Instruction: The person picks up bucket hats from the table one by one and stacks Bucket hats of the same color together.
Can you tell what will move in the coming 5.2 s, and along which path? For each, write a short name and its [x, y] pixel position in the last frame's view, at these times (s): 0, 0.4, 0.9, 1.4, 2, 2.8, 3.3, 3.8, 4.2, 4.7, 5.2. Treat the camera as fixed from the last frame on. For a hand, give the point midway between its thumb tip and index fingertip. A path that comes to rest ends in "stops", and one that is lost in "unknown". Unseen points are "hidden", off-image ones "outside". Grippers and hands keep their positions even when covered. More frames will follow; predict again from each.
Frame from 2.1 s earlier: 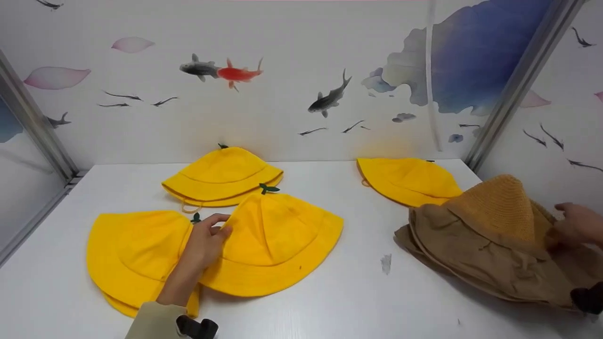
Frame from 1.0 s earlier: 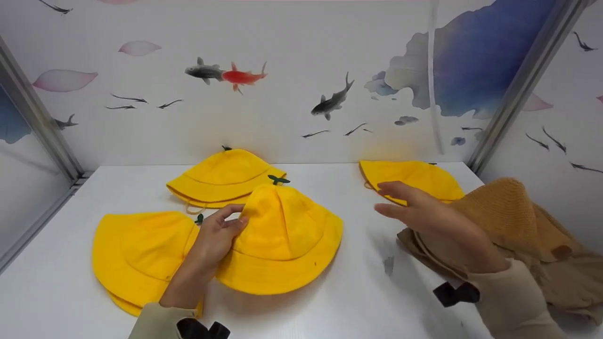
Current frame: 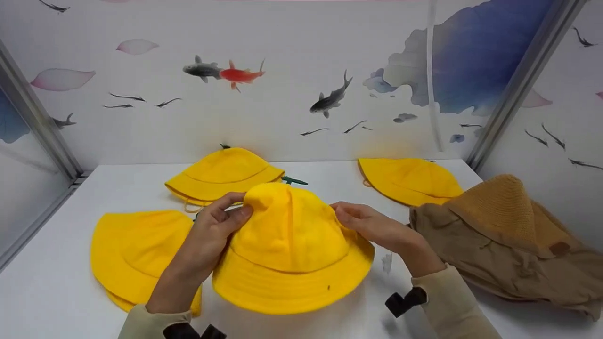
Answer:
yellow bucket hat with green sprout: [411, 180] [411, 180] [411, 180] [411, 180] [411, 180] [411, 180] [411, 180] [401, 179] [391, 180] [391, 180] [382, 183]
left hand: [262, 205] [253, 205] [256, 227] [259, 229] [260, 225] [260, 230] stops
right hand: [331, 214] [337, 206] [342, 198] [344, 212] [347, 222] [402, 184] [441, 175] [430, 180] [425, 188] [424, 199] [429, 194]

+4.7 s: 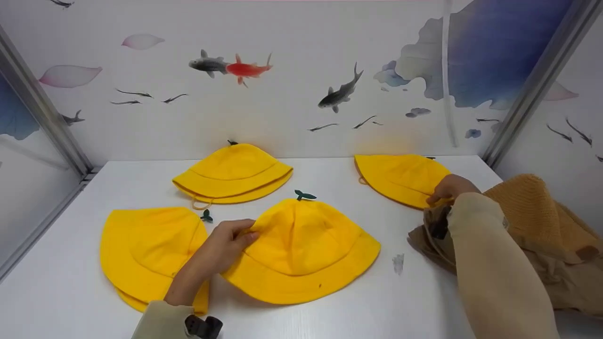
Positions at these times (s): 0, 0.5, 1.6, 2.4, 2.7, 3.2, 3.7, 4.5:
yellow bucket hat with green sprout: [301, 250] [300, 251] [300, 249] [299, 244] [299, 245] [305, 274] [304, 280] [296, 287]
yellow bucket hat with green sprout: [404, 179] [395, 182] [416, 142] [364, 128] [339, 144] [291, 203] [290, 223] [299, 239]
left hand: [268, 230] [267, 230] [258, 224] [254, 228] [252, 227] [249, 228] [228, 213] [246, 224]
right hand: [437, 197] [442, 192] [447, 123] [413, 112] [392, 123] [349, 165] [348, 202] [349, 221]

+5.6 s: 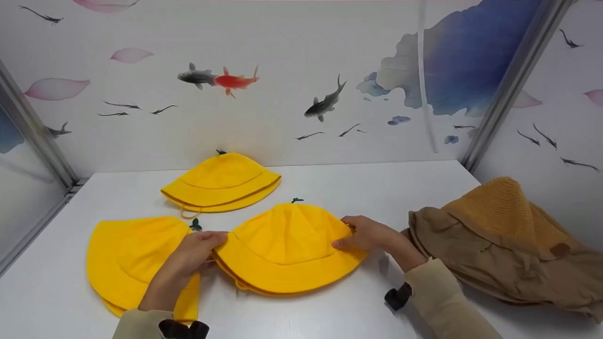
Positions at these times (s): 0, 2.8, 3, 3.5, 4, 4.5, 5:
yellow bucket hat with green sprout: [289, 247] [291, 247] [291, 248] [296, 249] [314, 244] [296, 281] [296, 281]
nested pair of yellow bucket hats: [139, 263] [159, 265] [152, 259] [157, 224] [223, 227] [266, 227] [279, 223]
left hand: [233, 236] [117, 251] [112, 242] [119, 222] [181, 220] [231, 225] [257, 230]
right hand: [338, 236] [338, 235] [339, 236] [340, 238] [340, 228] [343, 210] [344, 210]

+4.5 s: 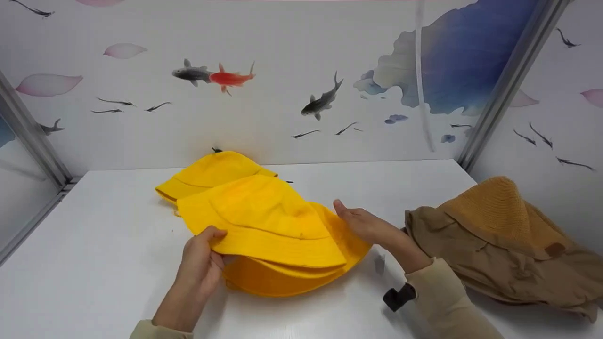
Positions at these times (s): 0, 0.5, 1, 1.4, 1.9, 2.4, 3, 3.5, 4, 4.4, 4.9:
nested pair of yellow bucket hats: [261, 226] [273, 222] [282, 234] [286, 240] stops
nested pair of yellow bucket hats: [213, 170] [213, 170] [213, 170] [213, 170] [213, 170] [213, 170] [213, 170] [222, 177] [225, 179] [221, 181] [217, 173]
left hand: [226, 224] [252, 229] [244, 227] [223, 221] [228, 240] [200, 228] [166, 201] [169, 197] [188, 202] [181, 202] [178, 188]
right hand: [339, 209] [340, 209] [333, 228] [333, 229] [334, 230] stops

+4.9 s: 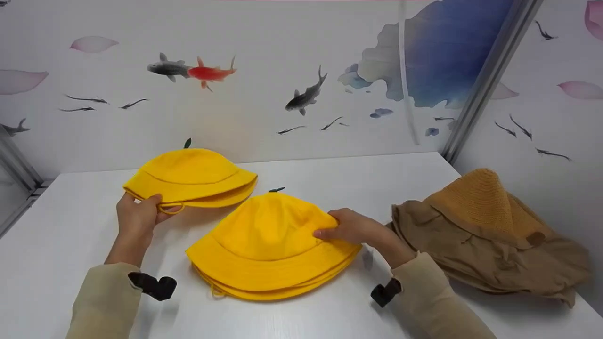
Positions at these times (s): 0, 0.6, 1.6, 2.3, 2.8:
nested pair of yellow bucket hats: [271, 244] [273, 243] [279, 275] [279, 275] hidden
nested pair of yellow bucket hats: [191, 179] [201, 163] [248, 198] [263, 227] [271, 235]
left hand: [159, 190] [163, 182] [205, 213] [221, 237] [221, 241]
right hand: [321, 231] [322, 229] [336, 195] [333, 198] [325, 212]

